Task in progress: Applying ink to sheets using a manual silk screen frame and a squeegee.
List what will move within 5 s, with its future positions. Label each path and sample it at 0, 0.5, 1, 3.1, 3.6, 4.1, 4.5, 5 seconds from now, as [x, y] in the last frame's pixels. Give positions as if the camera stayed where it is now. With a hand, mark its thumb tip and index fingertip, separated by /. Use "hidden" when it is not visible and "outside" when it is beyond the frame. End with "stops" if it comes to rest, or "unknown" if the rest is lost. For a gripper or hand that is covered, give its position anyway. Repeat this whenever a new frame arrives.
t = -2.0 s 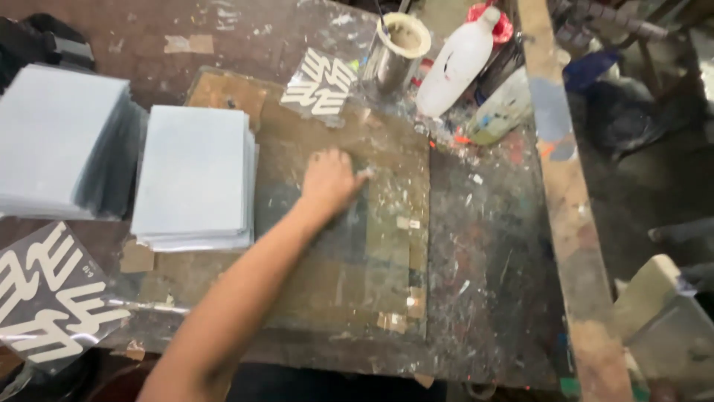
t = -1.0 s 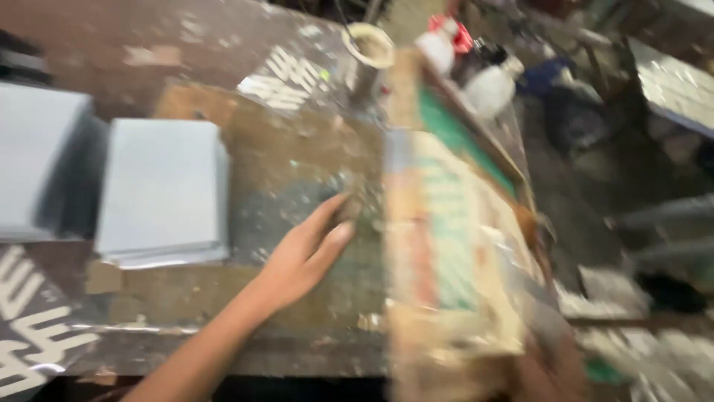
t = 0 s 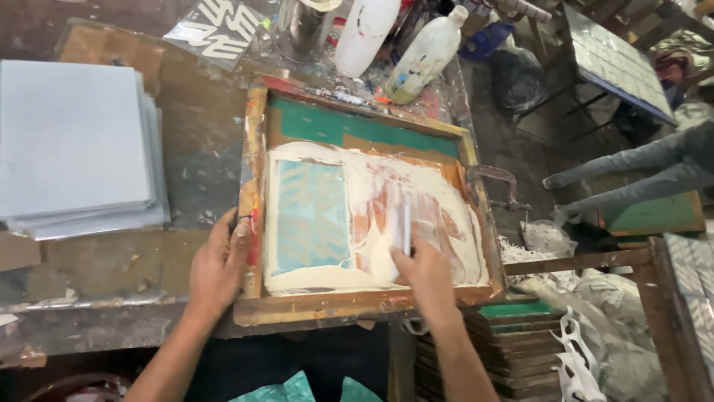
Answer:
wooden silk screen frame: [366, 207] [389, 202] [382, 196] hidden hidden [518, 178] [420, 178] [385, 205]
metal-handled squeegee: [404, 229] [414, 276] [319, 179] hidden hidden [590, 233] [427, 254] [320, 226]
clear plastic sheet: hidden hidden hidden [124, 17] outside stops
clear plastic sheet: hidden hidden hidden hidden [255, 191] [327, 207] [310, 182] hidden
left hand: [243, 227]/[234, 210] [279, 248]/[254, 220] [303, 208]/[304, 186] [150, 132]/[114, 108] [297, 270]/[296, 223] [378, 300]/[364, 241] [315, 247]/[308, 201] [291, 219]/[278, 199]
right hand: [405, 246]/[411, 238] [430, 291]/[423, 269] [343, 210]/[329, 190] unknown

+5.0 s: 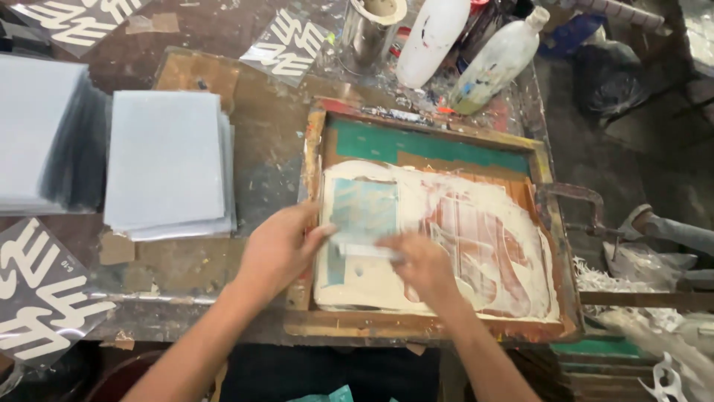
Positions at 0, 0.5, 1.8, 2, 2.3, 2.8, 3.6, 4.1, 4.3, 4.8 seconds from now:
wooden silk screen frame: [433, 223] [433, 223] hidden hidden hidden hidden [480, 196] [432, 213] [425, 217] [425, 217]
metal-handled squeegee: [363, 240] [356, 293] hidden hidden hidden hidden [532, 308] [369, 275] [361, 188] [354, 308]
clear plastic sheet: hidden hidden [295, 164] outside [199, 4] stops
clear plastic sheet: hidden hidden hidden hidden hidden [313, 214] [296, 40] stops
left hand: [334, 233]/[323, 212] [331, 320]/[335, 292] [242, 191]/[236, 195] [153, 24]/[148, 34] [232, 151]/[176, 101] [366, 286]/[350, 236] [379, 291]/[373, 235] [312, 240]/[298, 225] [347, 212]/[345, 189] [325, 337]/[323, 299]
right hand: [395, 264]/[384, 247] [382, 313]/[365, 288] unknown

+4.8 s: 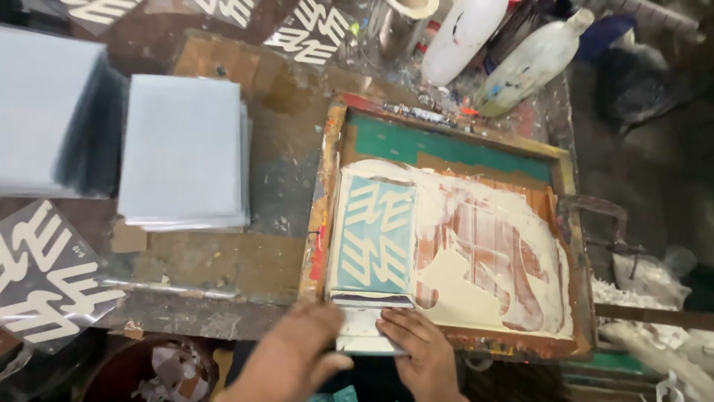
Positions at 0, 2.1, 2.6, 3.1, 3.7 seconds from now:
wooden silk screen frame: [446, 229] hidden hidden [567, 210] [452, 220]
metal-handled squeegee: [370, 322] hidden hidden [679, 309] [394, 316]
clear plastic sheet: hidden [179, 143] [364, 203] [383, 233] hidden
left hand: [340, 352]/[339, 312] [271, 191]/[212, 145] [406, 289]/[398, 237] [424, 352]/[415, 287] [330, 257]/[304, 229]

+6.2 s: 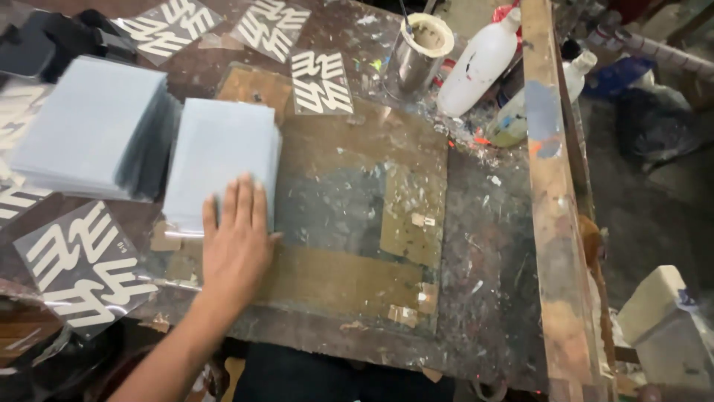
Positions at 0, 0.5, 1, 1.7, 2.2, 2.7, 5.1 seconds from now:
metal-handled squeegee: hidden hidden hidden [541, 308] [484, 285] [397, 229] hidden
clear plastic sheet: [221, 164] [375, 215] [393, 245] hidden hidden hidden [237, 73]
left hand: [277, 229]/[253, 181] [418, 300]/[401, 249] [435, 352]/[429, 290] [330, 265]/[322, 244] [332, 270]/[315, 247] [376, 236]/[371, 212] [246, 244]/[251, 209]

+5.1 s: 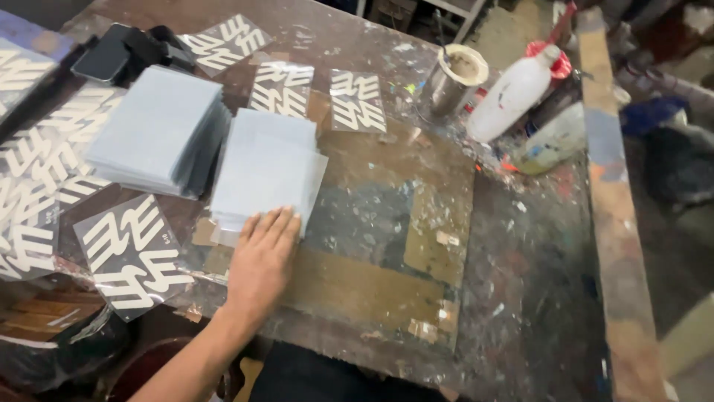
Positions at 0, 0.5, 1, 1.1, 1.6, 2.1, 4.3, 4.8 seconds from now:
wooden silk screen frame: hidden hidden [587, 259] [534, 247] [498, 262] [485, 253] hidden hidden
metal-handled squeegee: hidden hidden [674, 367] [545, 334] [428, 287] [409, 307] hidden hidden
clear plastic sheet: [279, 195] [432, 219] [428, 257] [334, 36] stops
clear plastic sheet: hidden hidden hidden hidden hidden hidden [290, 183] [426, 207]
left hand: [288, 244]/[295, 211] [467, 299]/[457, 250] [453, 337]/[448, 287] [430, 295]/[427, 248] [399, 251]/[384, 234] [384, 330]/[391, 300] [303, 248]/[309, 212] [457, 287]/[449, 239]

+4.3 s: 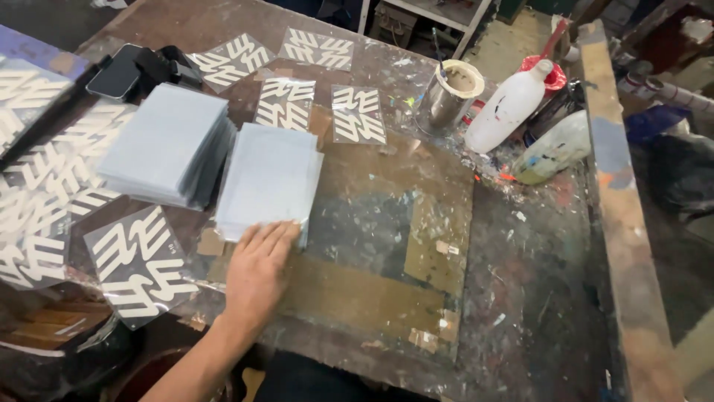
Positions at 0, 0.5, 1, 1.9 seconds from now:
wooden silk screen frame: hidden hidden [569, 254] [483, 267]
metal-handled squeegee: hidden hidden [638, 338] [417, 240]
clear plastic sheet: [277, 195] [414, 215] [415, 258] hidden
left hand: [291, 260]/[296, 224] [447, 295]/[438, 247] [439, 350]/[437, 295] [398, 266]/[400, 241]

